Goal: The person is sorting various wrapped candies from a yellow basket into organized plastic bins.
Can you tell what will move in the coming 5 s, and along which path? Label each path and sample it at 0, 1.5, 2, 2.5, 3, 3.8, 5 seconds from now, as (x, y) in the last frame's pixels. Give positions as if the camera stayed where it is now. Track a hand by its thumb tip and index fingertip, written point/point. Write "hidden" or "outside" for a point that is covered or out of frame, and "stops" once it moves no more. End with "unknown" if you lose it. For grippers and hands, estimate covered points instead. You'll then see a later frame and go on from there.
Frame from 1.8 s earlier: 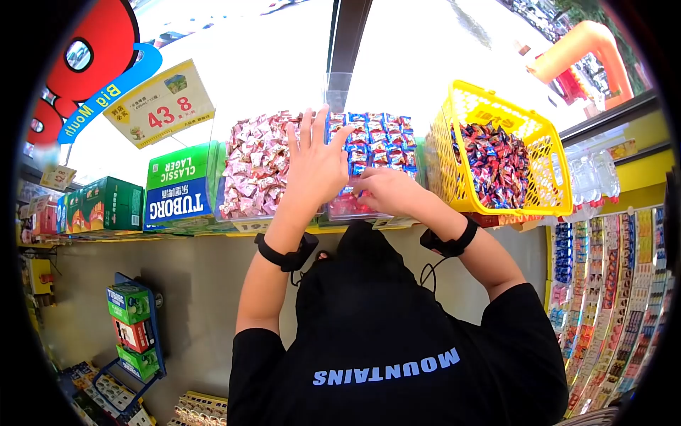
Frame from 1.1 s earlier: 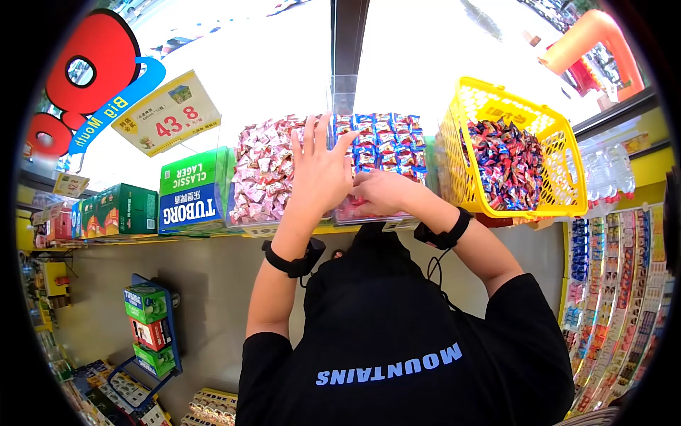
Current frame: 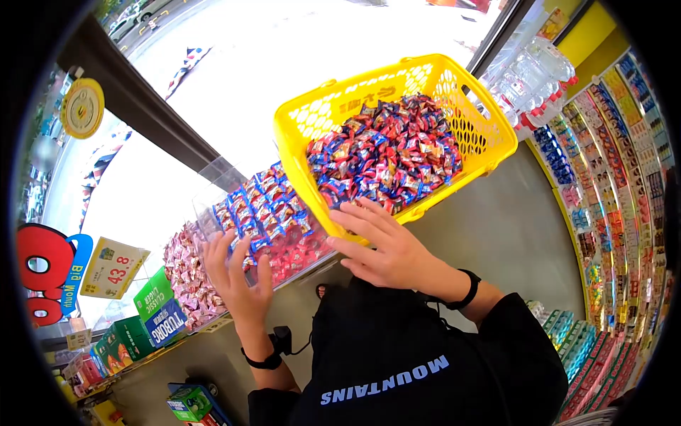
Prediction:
blue and red wrapped candy: hidden hidden (466, 123) (376, 209) (278, 282) (257, 283) (258, 265)
left hand: (261, 256)/(246, 238) (398, 129)/(400, 117) (457, 127)/(459, 123) (361, 220)/(358, 220) (287, 287)/(272, 273) (261, 292)/(244, 279) (227, 262)/(211, 244)
right hand: (348, 261)/(332, 240) (479, 142)/(477, 129) (475, 143)/(474, 117) (392, 205)/(382, 191) (298, 278)/(286, 266) (272, 274)/(254, 268) (267, 268)/(235, 233)

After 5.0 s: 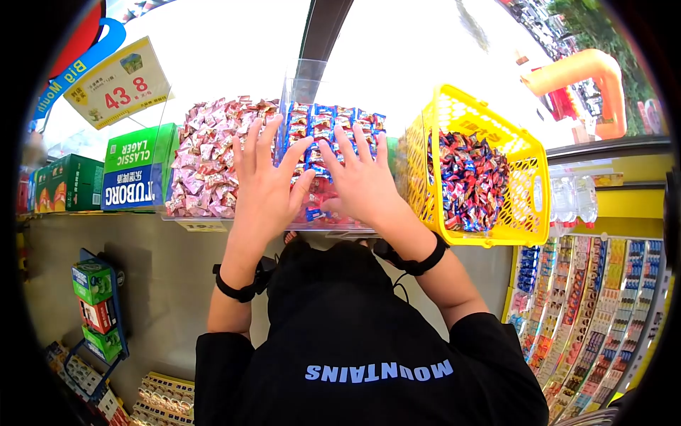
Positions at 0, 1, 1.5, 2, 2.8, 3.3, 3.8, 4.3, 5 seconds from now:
left hand: (305, 170)/(305, 139) (305, 168)/(305, 135) (305, 169)/(304, 133) (313, 171)/(305, 135) (311, 172)/(309, 137) (314, 172)/(308, 137) (313, 172)/(308, 137) (312, 172)/(308, 138) (381, 185)/(379, 145)
right hand: (324, 202)/(323, 147) (343, 217)/(316, 208) (318, 208)/(290, 190) (319, 188)/(315, 177) (290, 242)/(307, 197) (287, 238)/(300, 207) (289, 223)/(299, 199) (293, 222)/(303, 199) (459, 265)/(471, 236)

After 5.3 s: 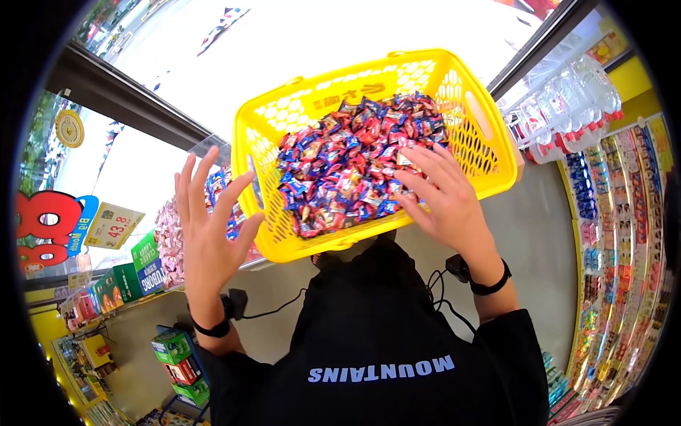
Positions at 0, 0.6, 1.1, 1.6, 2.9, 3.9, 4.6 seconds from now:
blue and red wrapped candy: hidden hidden (374, 131) (406, 179) (255, 244) (231, 219) (243, 225)
left hand: (251, 213)/(246, 177) (381, 153)/(381, 141) (374, 153)/(372, 147) (395, 189)/(394, 180) (249, 256)/(243, 240) (235, 226)/(227, 217) (241, 235)/(237, 226)
right hand: (401, 196)/(402, 175) (433, 186)/(434, 166) (431, 186)/(434, 166) (412, 194)/(414, 168) (260, 245)/(240, 243) (257, 233)/(243, 222) (259, 233)/(249, 221)

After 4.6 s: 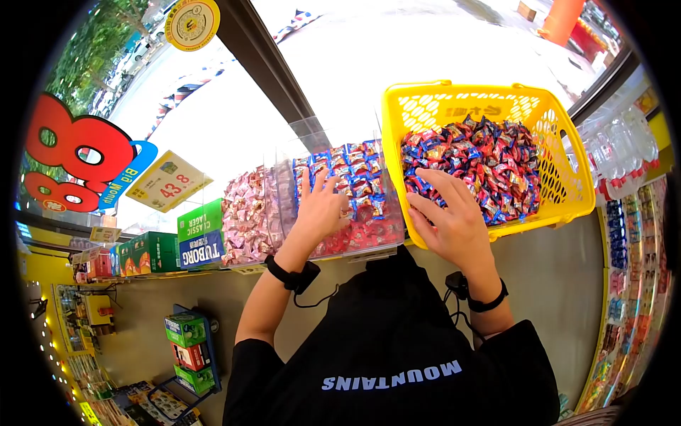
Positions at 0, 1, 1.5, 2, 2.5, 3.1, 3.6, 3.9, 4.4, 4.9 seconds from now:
blue and red wrapped candy: hidden hidden (437, 161) (387, 224) (384, 230) (355, 217) hidden hidden hidden hidden
left hand: (343, 222)/(341, 211) (340, 214)/(333, 205) (337, 217)/(333, 208) (358, 238)/(355, 211) (384, 242)/(383, 223) (359, 223)/(353, 214) (356, 227)/(352, 210) (366, 229)/(359, 207) (405, 230)/(403, 195) (470, 200)/(477, 170)
right hand: (415, 212)/(413, 196) (457, 172)/(448, 158) (448, 169)/(439, 165) (408, 229)/(396, 223) (406, 231)/(393, 225) (407, 218)/(388, 203) (408, 218)/(386, 204) (404, 213)/(384, 197) (423, 232)/(419, 209) (536, 221)/(537, 200)

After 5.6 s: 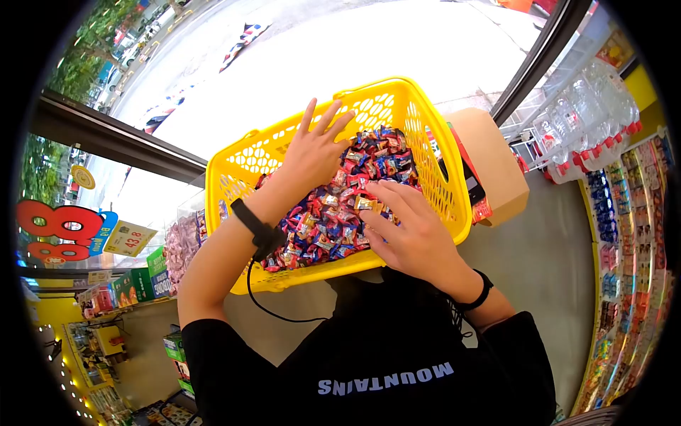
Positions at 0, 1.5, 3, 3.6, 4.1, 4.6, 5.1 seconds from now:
blue and red wrapped candy: hidden hidden (329, 256) (285, 282) (280, 259) (263, 256) (256, 258)
left hand: (336, 158)/(341, 145) (307, 195)/(317, 180) (300, 265)/(307, 255) (241, 290)/(232, 278) (234, 272)/(227, 261) (240, 276)/(229, 262) (229, 282)/(216, 271)
right hand: (371, 232)/(370, 215) (371, 235)/(373, 224) (332, 261)/(323, 245) (249, 286)/(238, 277) (234, 269)/(224, 262) (236, 274)/(225, 266) (234, 278)/(222, 274)

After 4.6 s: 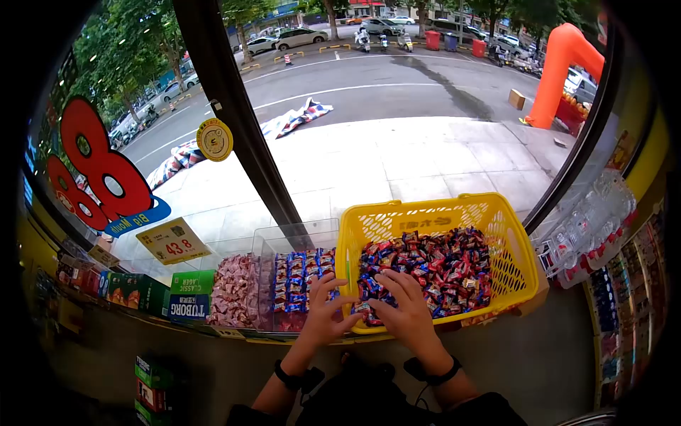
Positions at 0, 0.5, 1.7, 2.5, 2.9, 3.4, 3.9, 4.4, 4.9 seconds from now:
blue and red wrapped candy: (362, 310) (357, 310) (298, 317) (308, 314) (310, 312) (312, 310) (314, 308) (314, 308) hidden
left hand: (360, 317)/(355, 302) (353, 320)/(344, 307) (263, 325)/(261, 312) (264, 326)/(260, 299) (265, 325)/(260, 300) (265, 324)/(261, 300) (269, 322)/(265, 297) (307, 321)/(302, 294) (362, 314)/(358, 286)
right hand: (378, 310)/(375, 299) (375, 313)/(368, 306) (287, 319)/(282, 310) (287, 319)/(288, 312) (278, 311)/(281, 305) (278, 307)/(279, 298) (297, 324)/(291, 311) (340, 332)/(330, 313) (418, 332)/(409, 316)

